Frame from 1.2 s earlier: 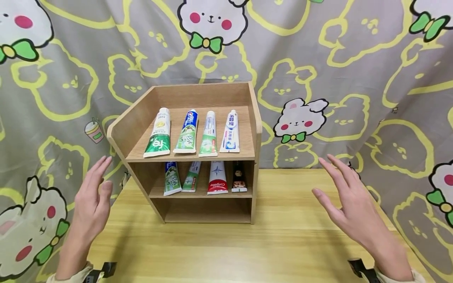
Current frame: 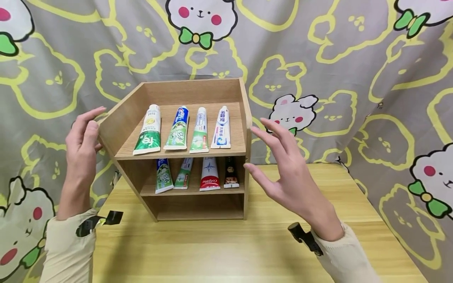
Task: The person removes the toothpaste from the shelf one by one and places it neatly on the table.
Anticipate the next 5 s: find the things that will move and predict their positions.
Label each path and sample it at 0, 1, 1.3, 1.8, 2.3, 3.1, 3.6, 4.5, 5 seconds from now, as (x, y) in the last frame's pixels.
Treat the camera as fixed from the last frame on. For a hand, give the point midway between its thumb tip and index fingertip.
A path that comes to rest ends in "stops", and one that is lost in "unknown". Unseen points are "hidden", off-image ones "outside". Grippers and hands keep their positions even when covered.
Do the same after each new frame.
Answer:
white and blue toothpaste tube: (222, 128) (222, 128) (222, 128) (220, 119) (220, 118) (217, 111) (211, 117) (212, 126) (227, 132)
right hand: (249, 148) (199, 126) (200, 126) (208, 127) (211, 135) (211, 123) (208, 125) (213, 141) (228, 150)

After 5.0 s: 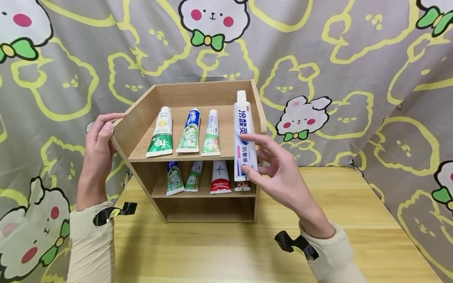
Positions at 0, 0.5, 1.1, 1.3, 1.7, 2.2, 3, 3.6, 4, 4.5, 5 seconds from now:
white and blue toothpaste tube: (244, 138) (264, 144) (287, 153) (291, 156) (299, 162) (296, 164) (294, 167) (293, 172) (290, 175) (286, 180) (284, 185)
right hand: (242, 154) (263, 162) (288, 172) (294, 174) (301, 178) (300, 175) (297, 175) (295, 179) (292, 182) (289, 186) (287, 191)

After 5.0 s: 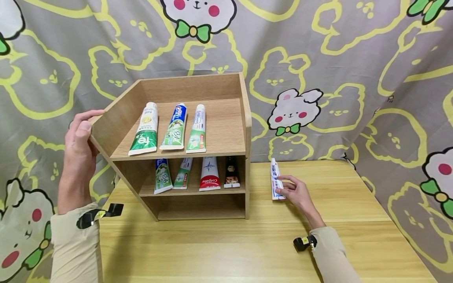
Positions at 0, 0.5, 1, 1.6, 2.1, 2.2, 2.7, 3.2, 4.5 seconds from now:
white and blue toothpaste tube: (276, 180) (273, 182) (271, 185) (271, 187) (271, 187) stops
right hand: (279, 186) (276, 188) (275, 191) (276, 192) (277, 193) (277, 193) (278, 189) (281, 183) (281, 173)

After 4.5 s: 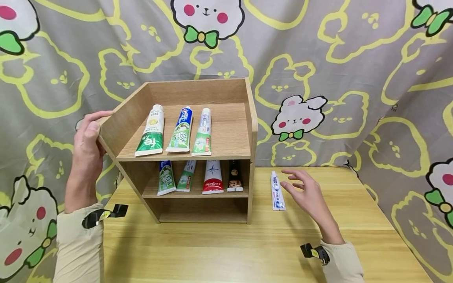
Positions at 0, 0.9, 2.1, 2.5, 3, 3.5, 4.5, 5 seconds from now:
slim white and light green toothpaste tube: (203, 134) (203, 134) (203, 134) (203, 134) (203, 134) (203, 131) (209, 125) (215, 119)
right hand: (284, 178) (283, 180) (217, 165) (204, 151) (194, 135) (192, 135) (205, 137) (211, 123)

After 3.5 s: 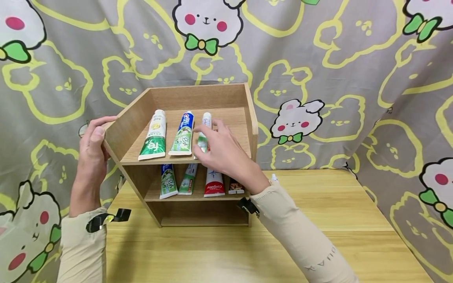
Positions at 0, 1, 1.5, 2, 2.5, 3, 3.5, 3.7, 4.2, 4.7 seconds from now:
slim white and light green toothpaste tube: (205, 135) (210, 129) (215, 123) (214, 127) (211, 131) (216, 137) (226, 143) (230, 146) (247, 154) (265, 156)
right hand: (194, 139) (207, 141) (212, 127) (211, 133) (208, 143) (215, 154) (225, 163) (230, 167) (249, 176) (268, 180)

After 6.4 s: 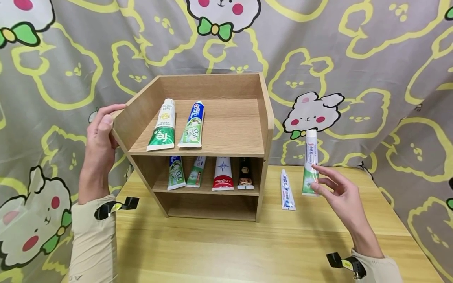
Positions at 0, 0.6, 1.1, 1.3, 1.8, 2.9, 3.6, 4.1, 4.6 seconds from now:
slim white and light green toothpaste tube: (311, 164) (312, 170) (310, 177) (310, 180) (308, 186) (302, 191) stops
right hand: (315, 178) (316, 180) (314, 186) (314, 188) (313, 193) (308, 197) (310, 200) (312, 194) (314, 184)

